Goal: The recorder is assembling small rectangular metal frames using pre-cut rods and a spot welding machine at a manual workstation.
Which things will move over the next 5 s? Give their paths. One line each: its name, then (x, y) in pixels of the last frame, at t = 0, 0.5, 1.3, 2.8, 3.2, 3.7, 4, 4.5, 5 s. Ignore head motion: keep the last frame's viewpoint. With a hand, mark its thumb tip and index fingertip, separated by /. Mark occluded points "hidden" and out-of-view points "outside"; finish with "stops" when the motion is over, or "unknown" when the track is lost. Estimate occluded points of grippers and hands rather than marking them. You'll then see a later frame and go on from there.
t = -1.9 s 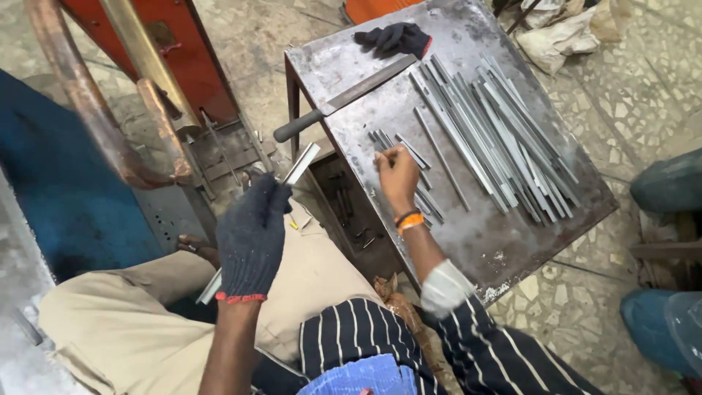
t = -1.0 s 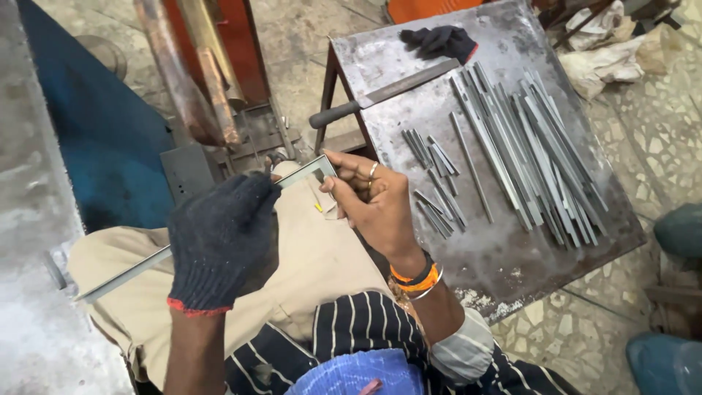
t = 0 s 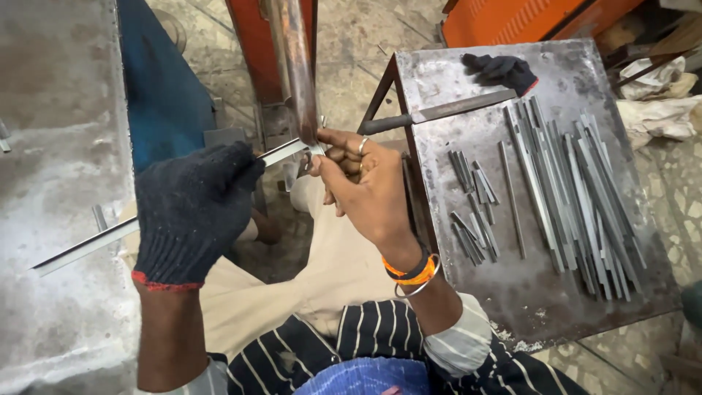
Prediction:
long metal angle strip: (170, 206) (186, 200) (445, 215) (420, 143) (426, 140) (428, 136) (429, 139) (437, 139) (433, 183)
short metal angle piece: (317, 157) (329, 154) hidden (527, 181) (535, 176) (538, 169) (539, 171) (537, 161) (535, 154)
short metal angle piece: hidden hidden hidden (310, 147) (309, 147) (311, 149) (313, 152) (374, 149) (343, 166)
left hand: (258, 167)/(254, 158) (266, 173)/(269, 160) (406, 206)/(404, 197) (314, 158)/(302, 130) (315, 152)/(302, 129) (314, 153)/(303, 131) (316, 157)/(285, 116) (326, 180)/(356, 193) (408, 186)/(423, 183)
right hand: (320, 160)/(317, 133) (332, 166)/(349, 113) (422, 217)/(422, 195) (376, 149)/(376, 123) (377, 144)/(375, 125) (380, 143)/(379, 125) (380, 146)/(377, 128) (434, 147)/(437, 143) (471, 177)/(453, 175)

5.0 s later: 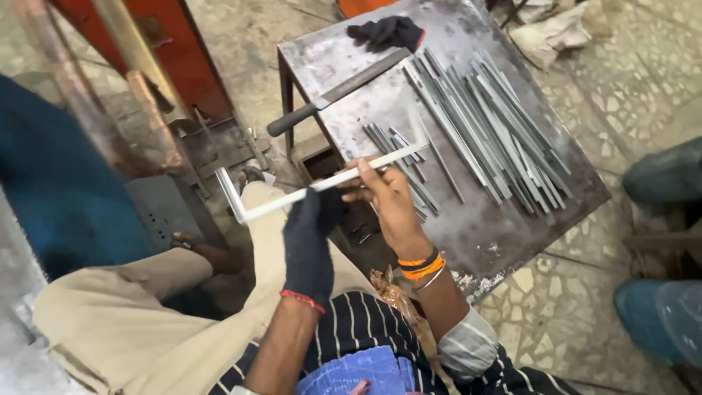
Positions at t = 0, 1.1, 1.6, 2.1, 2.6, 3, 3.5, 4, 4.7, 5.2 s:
long metal angle strip: (332, 181) (309, 203) (272, 249) (199, 322) (185, 326) (179, 326) (176, 315) (179, 313) (307, 179) (314, 188)
long metal angle strip: (440, 154) (440, 151) (384, 185) (271, 268) (252, 271) (248, 272) (242, 267) (241, 262) (259, 119) (271, 130)
short metal angle piece: (418, 123) (358, 284) (356, 345) outside outside outside outside (310, 384) (377, 92) (387, 114)
short metal angle piece: (230, 195) (294, 106) (246, 123) (144, 186) (122, 194) (112, 193) (105, 195) (103, 199) (185, 209) (191, 208)
left hand: (308, 193)/(325, 184) (305, 169)/(307, 169) (258, 211)/(223, 170) (179, 288)/(118, 249) (164, 290)/(99, 252) (154, 287)/(94, 252) (155, 283)/(94, 250) (161, 283)/(94, 255) (171, 232)/(170, 237) (192, 194)/(166, 177)
right hand: (366, 165)/(350, 167) (439, 145)/(447, 145) (368, 174)/(379, 136) (254, 253)/(242, 202) (234, 258)/(220, 206) (231, 261)/(215, 208) (228, 258)/(211, 205) (231, 253)/(213, 204) (213, 169)/(181, 141) (217, 169)/(181, 160)

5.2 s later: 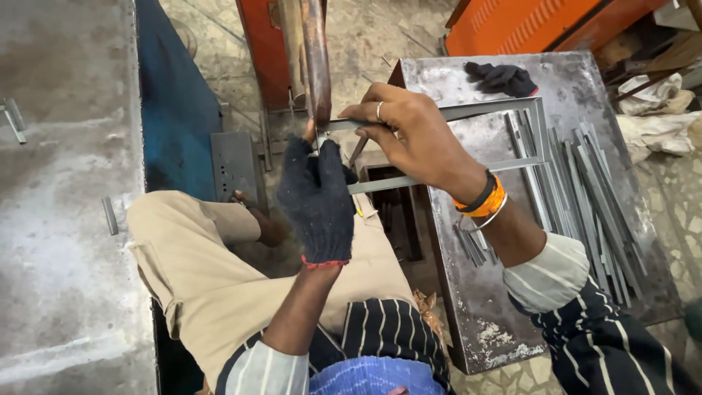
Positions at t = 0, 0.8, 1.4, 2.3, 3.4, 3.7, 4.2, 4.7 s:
long metal angle strip: (439, 176) (449, 173) (441, 191) (277, 244) (194, 226) (192, 230) (212, 229) (108, 241)
long metal angle strip: (430, 113) (439, 110) (434, 128) (256, 180) (175, 153) (172, 155) (191, 162) (85, 158)
short metal angle piece: (541, 131) (556, 121) (550, 146) (388, 188) (334, 170) (336, 170) (339, 176) (214, 249)
short metal angle piece: (328, 157) (330, 159) (328, 173) (133, 241) (28, 218) (25, 221) (68, 220) (24, 216)
left hand: (331, 146)/(315, 125) (332, 147)/(319, 125) (331, 165)/(282, 132) (306, 160)/(322, 159) (237, 122)/(269, 155) (250, 135)/(268, 159) (255, 125)/(264, 156) (168, 156)/(173, 187)
right hand: (365, 131)/(343, 114) (366, 128)/(347, 115) (368, 149)/(346, 132) (399, 175)/(405, 146) (335, 167)/(336, 135) (336, 159)/(336, 135) (338, 170)/(340, 143) (278, 202)/(285, 200)

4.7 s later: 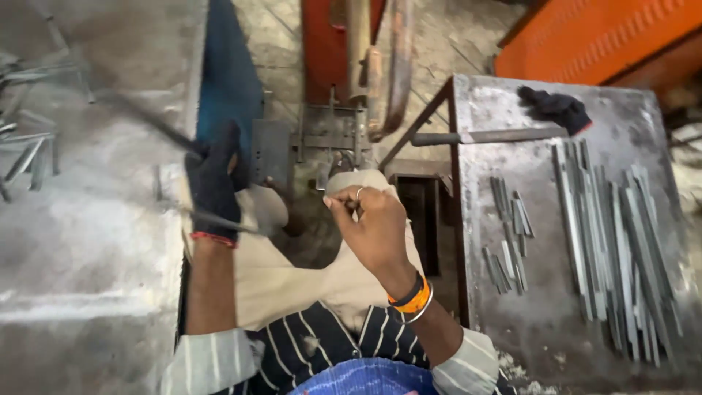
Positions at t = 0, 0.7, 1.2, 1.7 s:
long metal angle strip: (170, 208) (64, 231) hidden hidden
long metal angle strip: (165, 129) (85, 224) hidden hidden
short metal angle piece: (259, 232) (85, 299) hidden hidden
short metal angle piece: (104, 174) (59, 162) hidden hidden
left hand: (233, 139)/(230, 168) (139, 223)/(143, 210) (415, 200)/(401, 195) (461, 212)/(450, 212)
right hand: (329, 198)/(335, 197) (348, 225)/(351, 221) (524, 205)/(529, 206) (556, 207)/(572, 204)

